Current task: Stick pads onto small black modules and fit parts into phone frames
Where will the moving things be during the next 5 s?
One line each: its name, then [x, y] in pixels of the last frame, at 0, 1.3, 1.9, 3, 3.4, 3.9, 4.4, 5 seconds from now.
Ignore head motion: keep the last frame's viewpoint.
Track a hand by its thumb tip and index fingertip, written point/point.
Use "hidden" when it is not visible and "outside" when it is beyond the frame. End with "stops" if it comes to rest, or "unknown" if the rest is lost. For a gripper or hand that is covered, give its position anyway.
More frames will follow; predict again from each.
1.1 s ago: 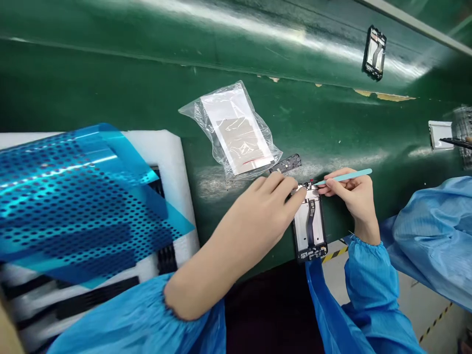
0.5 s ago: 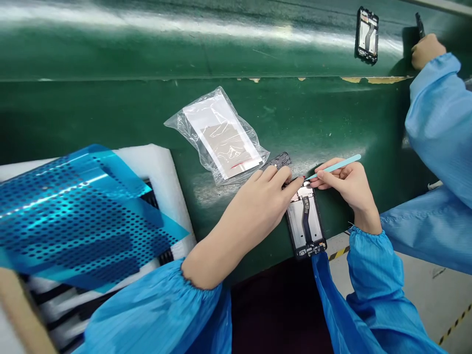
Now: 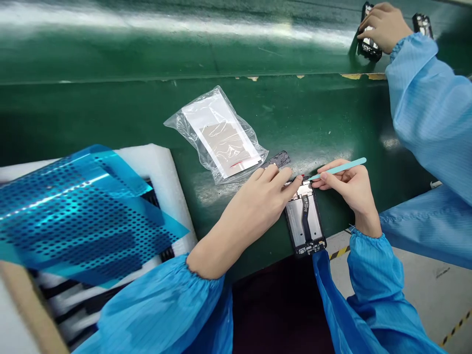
teal tweezers: [338, 169] [340, 177] [341, 179] [334, 203] [331, 206] [329, 208] [328, 207] [350, 199]
black phone frame with ribbon cable: [305, 219] [307, 220] [307, 220] [307, 220] [306, 221] [305, 222] [307, 226] [306, 230]
left hand: [285, 189]/[299, 178] [290, 188]/[298, 180] [286, 187]/[298, 179] [287, 186]/[301, 177] [287, 186]/[302, 178] [288, 184]/[298, 180] [286, 181]/[296, 178] [283, 224]/[275, 200]
right hand: [316, 174]/[317, 173] [318, 178]/[320, 179] [317, 179]/[320, 180] [315, 191]/[308, 193] [312, 193]/[308, 195] [312, 194]/[305, 195] [314, 194]/[306, 197] [335, 191]/[332, 187]

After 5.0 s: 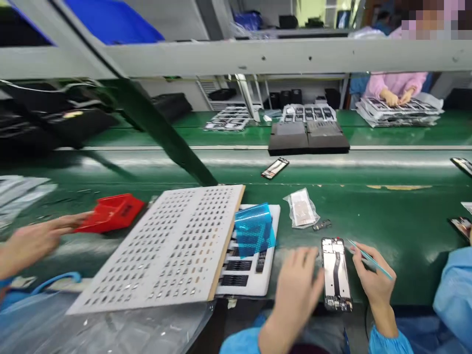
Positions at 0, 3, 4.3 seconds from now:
teal tweezers: [371, 261] [296, 269] [210, 285]
left hand: [319, 269]/[317, 248] [202, 291]/[210, 281] [179, 310]/[172, 304]
right hand: [358, 251]/[356, 247] [273, 277]/[275, 268] [194, 296]/[198, 296]

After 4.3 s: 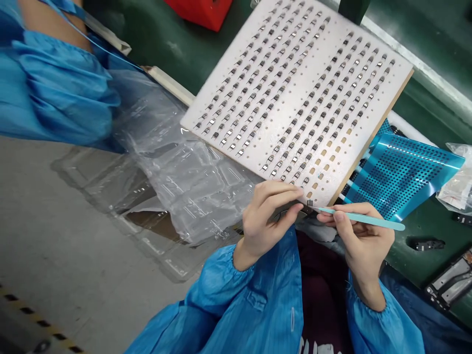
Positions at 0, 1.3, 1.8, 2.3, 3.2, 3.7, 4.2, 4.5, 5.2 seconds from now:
teal tweezers: [361, 218] [392, 257] outside outside outside outside outside outside outside
black phone frame with ribbon cable: [454, 280] [454, 280] [454, 280] [454, 280] [438, 271] [434, 270] [447, 273] [444, 269] [444, 269]
left hand: [301, 202]/[305, 198] [243, 219]/[249, 218] unknown
right hand: [333, 210]/[334, 212] [364, 243]/[365, 246] unknown

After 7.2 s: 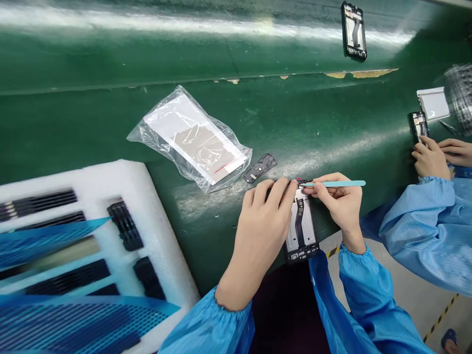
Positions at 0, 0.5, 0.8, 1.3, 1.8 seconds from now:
teal tweezers: [334, 184] [333, 184] [336, 190] [333, 195] [333, 199]
right hand: [313, 183]/[314, 184] [313, 183]/[314, 184] [315, 187]/[315, 187] [312, 191]/[309, 191] [314, 192]/[306, 193]

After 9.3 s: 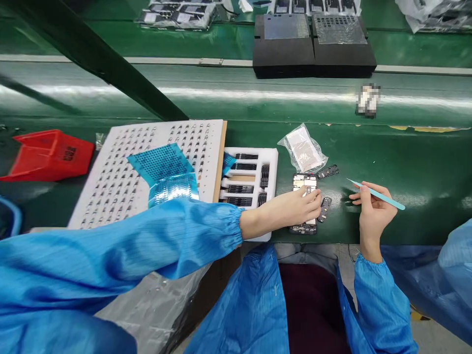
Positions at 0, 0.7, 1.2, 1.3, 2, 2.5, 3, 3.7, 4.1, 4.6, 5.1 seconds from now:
teal tweezers: [378, 195] [379, 204] [386, 213] [388, 213] [396, 217] [380, 215] [377, 208] [239, 204] [236, 199] [211, 157] [209, 157]
black phone frame with ribbon cable: [304, 204] [319, 199] [316, 198] [320, 200] stops
small black module: [327, 172] [327, 172] [327, 172] [327, 172] [327, 172] [346, 168] [338, 170] stops
small black module: [324, 208] [324, 208] [339, 206] [342, 205] [364, 201] [354, 194] stops
left hand: [305, 208]/[321, 215] [319, 206]/[338, 211] [332, 218]/[331, 206] [342, 222]/[341, 199] [351, 205]/[354, 198] [340, 171]/[340, 169] [314, 171]/[321, 164] [185, 228]/[185, 217] [197, 234]/[178, 213] [207, 203]/[204, 181] [205, 202]/[202, 179]
right hand: [363, 184]/[363, 184] [365, 193]/[365, 194] [371, 201]/[369, 201] [373, 202]/[371, 202] [386, 206]/[383, 205] [368, 203]/[367, 199] [364, 196]/[366, 195] [222, 216]/[219, 208] [219, 208]/[225, 202] [185, 158]/[208, 162] [186, 162]/[208, 164]

